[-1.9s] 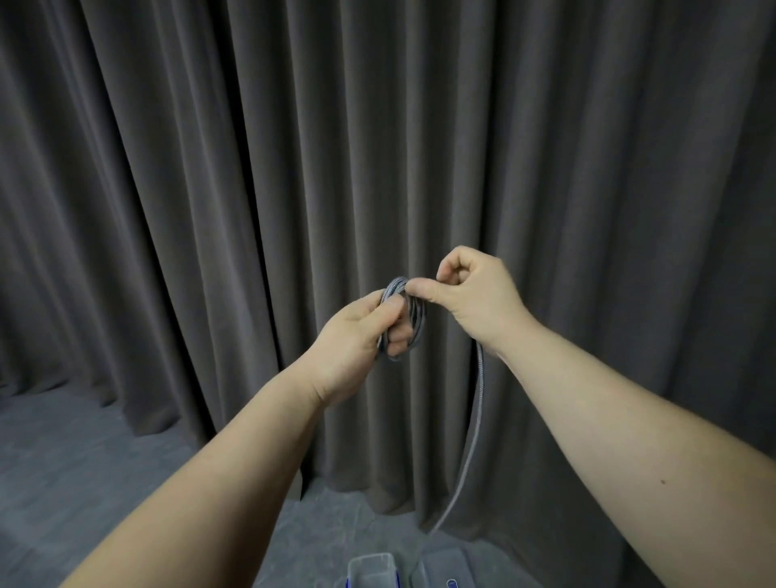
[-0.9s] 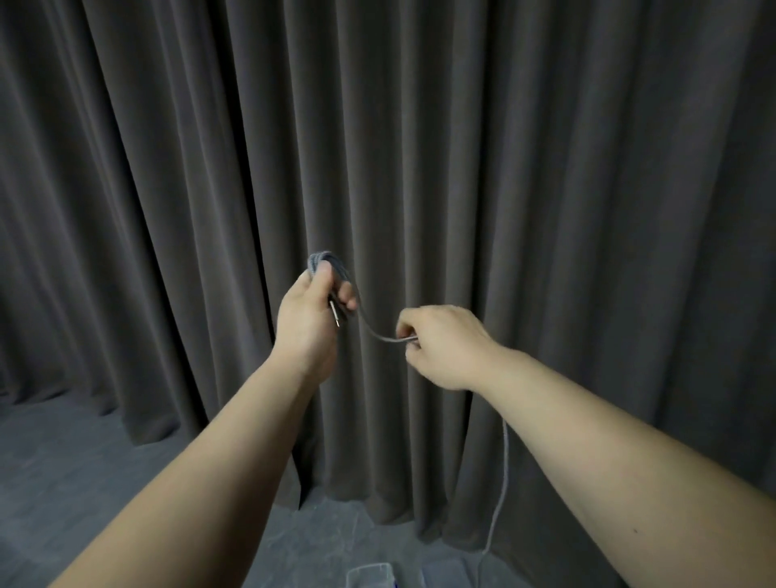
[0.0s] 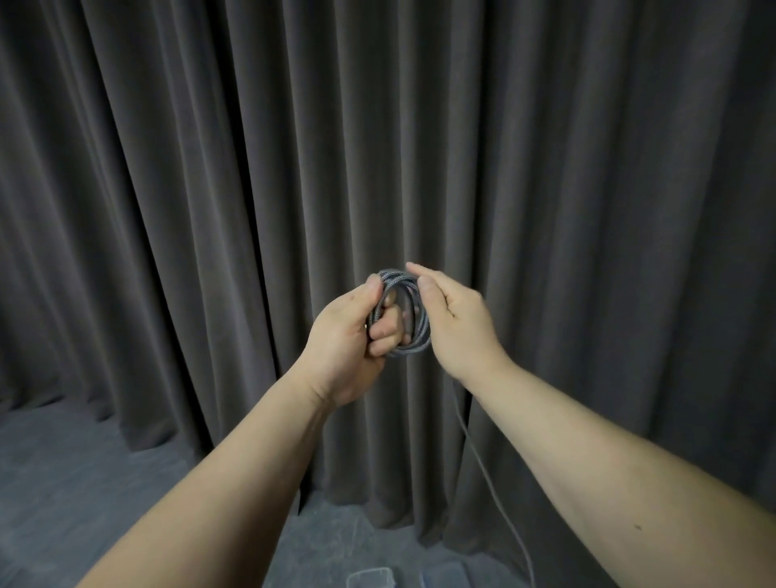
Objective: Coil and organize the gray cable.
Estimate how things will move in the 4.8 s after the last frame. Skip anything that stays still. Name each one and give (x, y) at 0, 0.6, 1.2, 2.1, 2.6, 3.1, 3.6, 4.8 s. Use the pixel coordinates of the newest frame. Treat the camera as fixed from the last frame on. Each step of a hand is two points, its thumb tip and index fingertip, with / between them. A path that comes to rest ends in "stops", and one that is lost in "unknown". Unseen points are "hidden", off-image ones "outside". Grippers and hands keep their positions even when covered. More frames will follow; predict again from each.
gray braided cable: (410, 313) (413, 306) (419, 317) (412, 303) (394, 307) (350, 287) (402, 310) (528, 297)
left hand: (380, 277)/(387, 305) (405, 277)/(401, 315) (407, 299)/(427, 305) (420, 302)/(418, 269) (379, 296)/(387, 265) (336, 274)/(341, 241) (381, 273)/(394, 260) (532, 284)/(543, 249)
right hand: (420, 278)/(404, 264) (419, 268)/(393, 281) (424, 270)/(417, 308) (426, 268)/(409, 310) (397, 324)/(384, 333) (396, 331)/(368, 334) (388, 286)/(421, 274) (557, 253)/(515, 278)

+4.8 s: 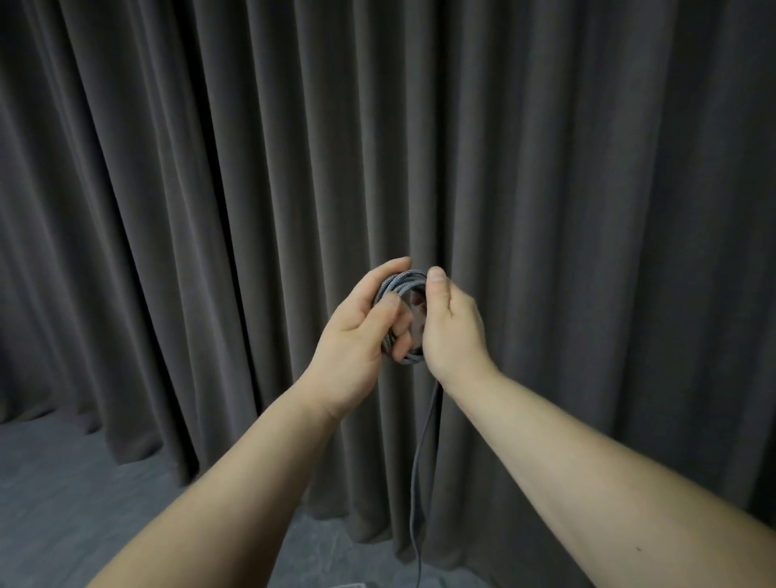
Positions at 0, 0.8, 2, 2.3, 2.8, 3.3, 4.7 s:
gray braided cable: (407, 308) (311, 270) (417, 297) (418, 295) (421, 294) (415, 306) (210, 312)
left hand: (396, 296)/(413, 263) (263, 250)/(265, 227) (373, 256)/(400, 249) (384, 255)/(416, 249) (383, 262)/(396, 247) (399, 279)/(412, 260) (192, 267)/(211, 265)
right hand: (438, 266)/(407, 290) (429, 358)/(422, 356) (424, 262)/(406, 250) (428, 268)/(415, 256) (397, 334)/(413, 230) (394, 354)/(411, 252) (182, 283)/(173, 285)

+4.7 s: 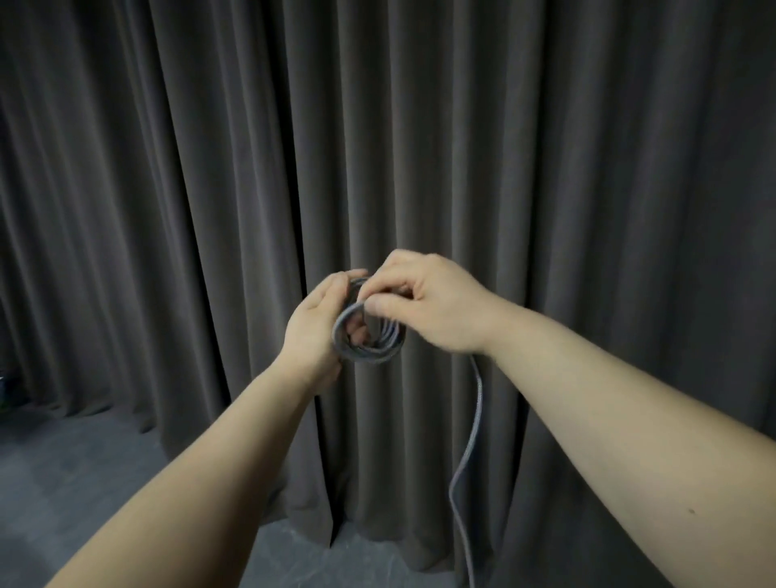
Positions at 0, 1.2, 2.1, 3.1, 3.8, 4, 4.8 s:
gray braided cable: (381, 332) (436, 330) (444, 321) (442, 331) (442, 331) (434, 333) (438, 322)
left hand: (353, 280)/(372, 278) (406, 287)/(405, 270) (429, 278)/(436, 267) (388, 279)/(404, 277) (397, 285)/(412, 277) (390, 286)/(404, 281) (423, 291)/(425, 276)
right hand: (365, 300)/(353, 302) (441, 292)/(442, 300) (402, 381)/(428, 251) (404, 392)/(441, 262) (458, 290)/(451, 277) (434, 319)/(454, 295) (445, 286)/(435, 289)

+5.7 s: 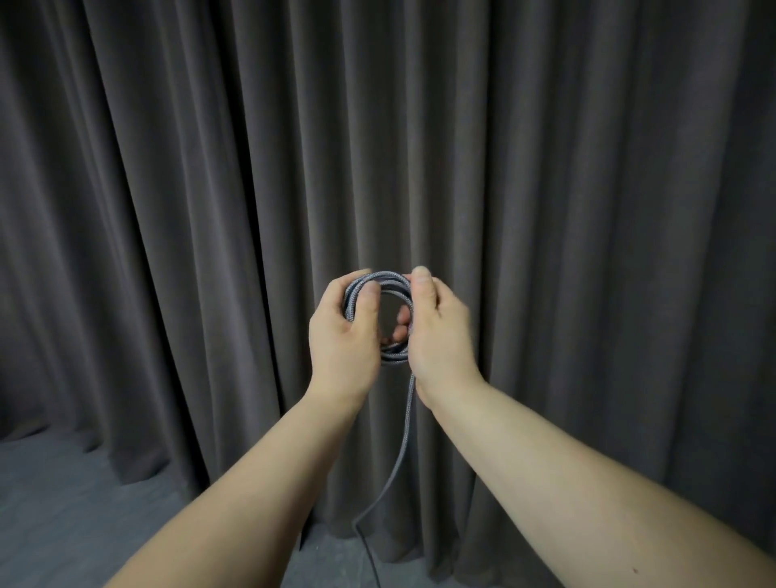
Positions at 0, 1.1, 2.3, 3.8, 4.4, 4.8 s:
gray braided cable: (390, 315) (359, 282) (339, 299) (395, 308) (385, 292) (388, 292)
left hand: (364, 283)/(372, 271) (305, 246)/(313, 235) (297, 263)/(311, 250) (343, 253)/(371, 259) (334, 244)/(347, 243) (357, 248)/(355, 236)
right hand: (420, 267)/(394, 294) (398, 407)/(389, 390) (371, 334)/(393, 318) (405, 272)/(414, 302) (390, 293)/(393, 262) (399, 286)/(395, 251)

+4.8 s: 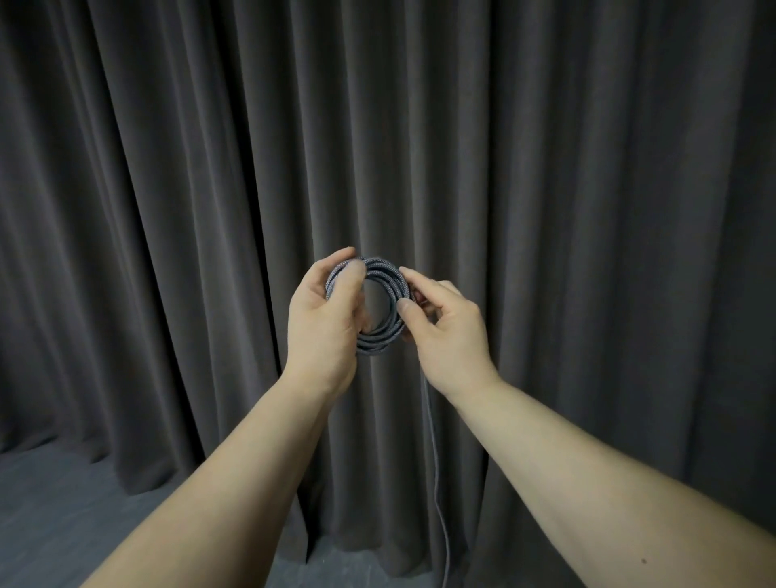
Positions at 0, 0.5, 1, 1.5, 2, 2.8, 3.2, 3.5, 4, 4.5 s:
gray braided cable: (390, 306) (393, 305) (403, 302) (401, 307) (285, 265) (387, 329) (392, 332) (395, 328) (397, 325) (400, 336)
left hand: (358, 261)/(356, 250) (357, 263)/(356, 248) (387, 274)/(384, 268) (377, 278)/(378, 270) (223, 239)/(231, 242) (342, 290)/(357, 287) (374, 296)/(363, 286) (369, 288)/(363, 282) (351, 280)/(360, 284) (375, 291)/(380, 307)
right hand: (402, 299)/(397, 264) (395, 302)/(382, 264) (435, 260)/(418, 292) (420, 264)/(401, 290) (428, 331)/(427, 334) (367, 292)/(363, 293) (383, 295)/(394, 302) (405, 290)/(397, 280) (402, 292)/(398, 287) (418, 309)/(409, 299)

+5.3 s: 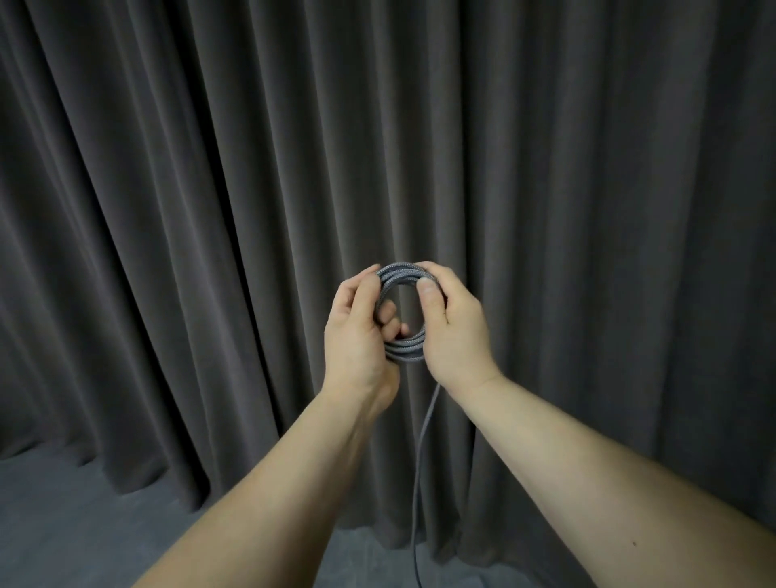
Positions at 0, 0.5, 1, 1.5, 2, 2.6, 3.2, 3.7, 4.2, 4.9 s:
gray braided cable: (409, 313) (485, 308) (535, 298) (507, 263) (398, 246) (446, 286) (438, 291) (438, 301) stops
left hand: (374, 276)/(384, 272) (451, 263)/(461, 262) (497, 259)/(514, 260) (458, 228)/(463, 227) (342, 219)/(344, 219) (408, 242)/(424, 238) (392, 246)/(403, 254) (392, 259)/(401, 265) (397, 260)/(408, 261) (391, 264)/(397, 264)
right hand: (425, 279)/(410, 265) (468, 364)/(468, 240) (517, 348)/(509, 249) (522, 333)/(508, 268) (508, 284)/(512, 289) (426, 245)/(425, 255) (438, 276)/(450, 265) (448, 287)/(435, 251) (420, 362)/(419, 246) (412, 322)/(414, 248)

